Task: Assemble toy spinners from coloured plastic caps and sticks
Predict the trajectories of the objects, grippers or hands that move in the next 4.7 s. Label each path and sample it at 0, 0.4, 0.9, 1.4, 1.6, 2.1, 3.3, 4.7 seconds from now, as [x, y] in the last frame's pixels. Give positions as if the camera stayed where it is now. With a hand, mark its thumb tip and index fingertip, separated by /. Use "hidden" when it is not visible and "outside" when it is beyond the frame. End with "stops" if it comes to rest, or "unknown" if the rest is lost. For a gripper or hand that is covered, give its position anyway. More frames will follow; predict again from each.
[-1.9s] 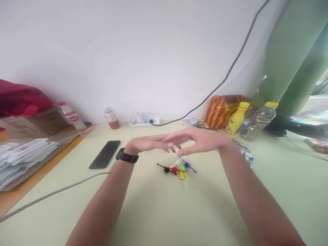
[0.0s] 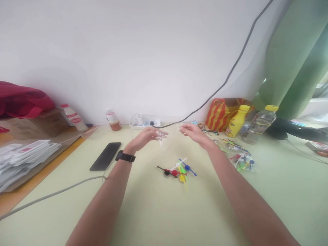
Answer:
clear plastic zip bag: [170, 137] [170, 135] [170, 133] [175, 133] [175, 134] [159, 135] [169, 137] [172, 142]
black spinner: [167, 172] [167, 172] [167, 172] [167, 172] [167, 172] [167, 172] [193, 120] [177, 140]
red spinner: [175, 173] [175, 173] [175, 173] [175, 173] [175, 173] [175, 173] [186, 123] [173, 144]
left hand: [160, 134]/[163, 137] [159, 125]/[158, 129] [160, 121]/[161, 120] [179, 152]/[181, 123] [176, 149]/[180, 125] [161, 137]/[154, 123] [172, 149]/[171, 130] [176, 145]/[184, 138]
right hand: [180, 129]/[180, 130] [182, 124]/[179, 129] [185, 122]/[174, 125] [180, 121]/[172, 129] [177, 123]/[171, 130] [168, 136]/[172, 141] [193, 113]/[195, 115] [182, 125]/[184, 126]

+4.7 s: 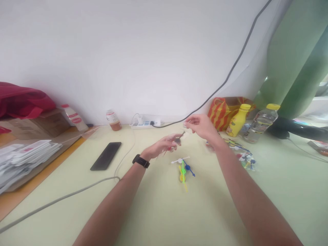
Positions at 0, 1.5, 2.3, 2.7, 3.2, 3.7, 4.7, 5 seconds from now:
clear plastic zip bag: [173, 141] [170, 141] [173, 142] [172, 134] [164, 136] [169, 141] [171, 143] [171, 143]
black spinner: [178, 139] [169, 144] [174, 142] [169, 134] hidden hidden hidden hidden
red spinner: [174, 143] [168, 145] [172, 145] [168, 138] [164, 139] [169, 143] [171, 145] [171, 145]
white spinner: [180, 161] [188, 126] [179, 138] hidden hidden hidden hidden hidden
green spinner: [183, 172] [183, 172] [183, 172] [183, 172] [189, 173] [182, 134] [172, 135] [170, 144]
blue spinner: [188, 167] [188, 167] [188, 167] [188, 167] [191, 165] [186, 133] [176, 135] [177, 134]
left hand: [177, 145]/[185, 137] [168, 128]/[180, 138] [170, 128]/[184, 139] [174, 141]/[174, 141] [176, 143]/[171, 136] [178, 148]/[174, 142] [180, 149]/[176, 145] [180, 149]/[176, 141]
right hand: [182, 125]/[185, 125] [195, 121]/[193, 121] [183, 133]/[181, 136] [189, 128]/[187, 126] [183, 172]/[180, 163] [184, 130]/[185, 127] [175, 132]/[175, 133] [179, 128]/[179, 130]

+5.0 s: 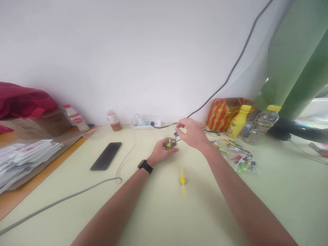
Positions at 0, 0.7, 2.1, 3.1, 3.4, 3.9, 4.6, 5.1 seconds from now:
green spinner: [169, 144] [169, 145] [174, 139] [172, 143] [172, 145] [172, 145] [174, 142] [174, 142]
blue spinner: [176, 135] [175, 144] [179, 137] [176, 143] [177, 146] [177, 147] [178, 145] [178, 144]
left hand: [179, 150]/[176, 141] [179, 152]/[177, 147] [178, 151]/[177, 142] [180, 153]/[177, 152] [179, 153]/[176, 153] [180, 155]/[177, 153] [179, 151]/[180, 147] [181, 151]/[180, 145]
right hand: [178, 129]/[178, 131] [176, 129]/[179, 134] [178, 131]/[182, 136] [174, 138]/[171, 134] [174, 142]/[175, 142] [176, 145]/[174, 146] [180, 143]/[179, 144] [178, 141]/[174, 139]

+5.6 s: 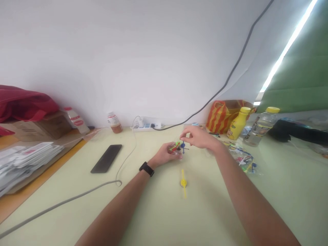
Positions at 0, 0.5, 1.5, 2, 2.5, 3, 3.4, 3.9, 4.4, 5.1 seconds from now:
green spinner: [177, 144] [181, 147] [184, 146] [178, 144] [177, 148] [175, 149] [176, 148] [175, 147] [175, 148] [177, 151]
blue spinner: [183, 146] [185, 149] [191, 142] [186, 132] [173, 146] [172, 147] [172, 147] [171, 146] [171, 147] [173, 151]
right hand: [182, 139]/[182, 142] [186, 139]/[189, 144] [193, 134]/[189, 132] [194, 127]/[188, 124] [179, 137]/[176, 139] [183, 144]/[182, 142] [184, 141]/[181, 145] [186, 143]/[186, 141] [190, 139]/[187, 140] [186, 135]/[183, 134]

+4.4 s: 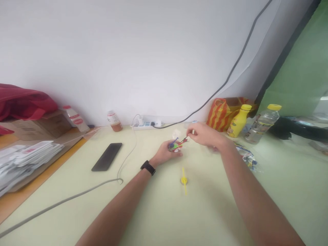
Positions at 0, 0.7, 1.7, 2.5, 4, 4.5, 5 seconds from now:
clear plastic zip bag: [177, 142] [178, 143] [175, 143] [166, 136] [171, 138] [166, 140] [166, 140]
red spinner: [180, 145] [182, 147] hidden [166, 134] [176, 141] [171, 144] [171, 144]
green spinner: [176, 146] [178, 149] hidden [164, 138] [171, 144] [164, 148] [165, 147]
yellow spinner: [184, 180] [184, 180] [184, 180] [184, 180] [184, 180] [185, 183] [181, 125]
left hand: [183, 155]/[181, 145] [184, 155]/[182, 146] [184, 151]/[183, 146] [163, 129]/[166, 131] [169, 124]/[173, 125] [167, 125]/[167, 127] [166, 132]/[172, 129]
right hand: [191, 136]/[188, 138] [187, 133]/[183, 132] [178, 137]/[184, 145] [180, 143]/[183, 146] [180, 135]/[178, 131] [184, 176]/[183, 175] [184, 122]/[186, 123]

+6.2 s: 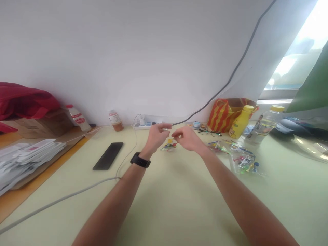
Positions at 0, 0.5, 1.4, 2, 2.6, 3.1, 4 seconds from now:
clear plastic zip bag: [168, 141] [168, 141] [169, 145] [171, 139] [173, 138] [169, 137] [175, 142]
left hand: [169, 133]/[173, 127] [169, 133]/[173, 127] [172, 140]/[170, 142] [169, 132]/[168, 119] [164, 128]/[167, 127] [171, 129]/[168, 128] [171, 132]/[169, 133]
right hand: [177, 139]/[171, 138] [178, 139]/[176, 142] [177, 149]/[174, 146] [176, 134]/[174, 133] [184, 128]/[180, 128] [187, 118]/[181, 119] [180, 133]/[180, 131]

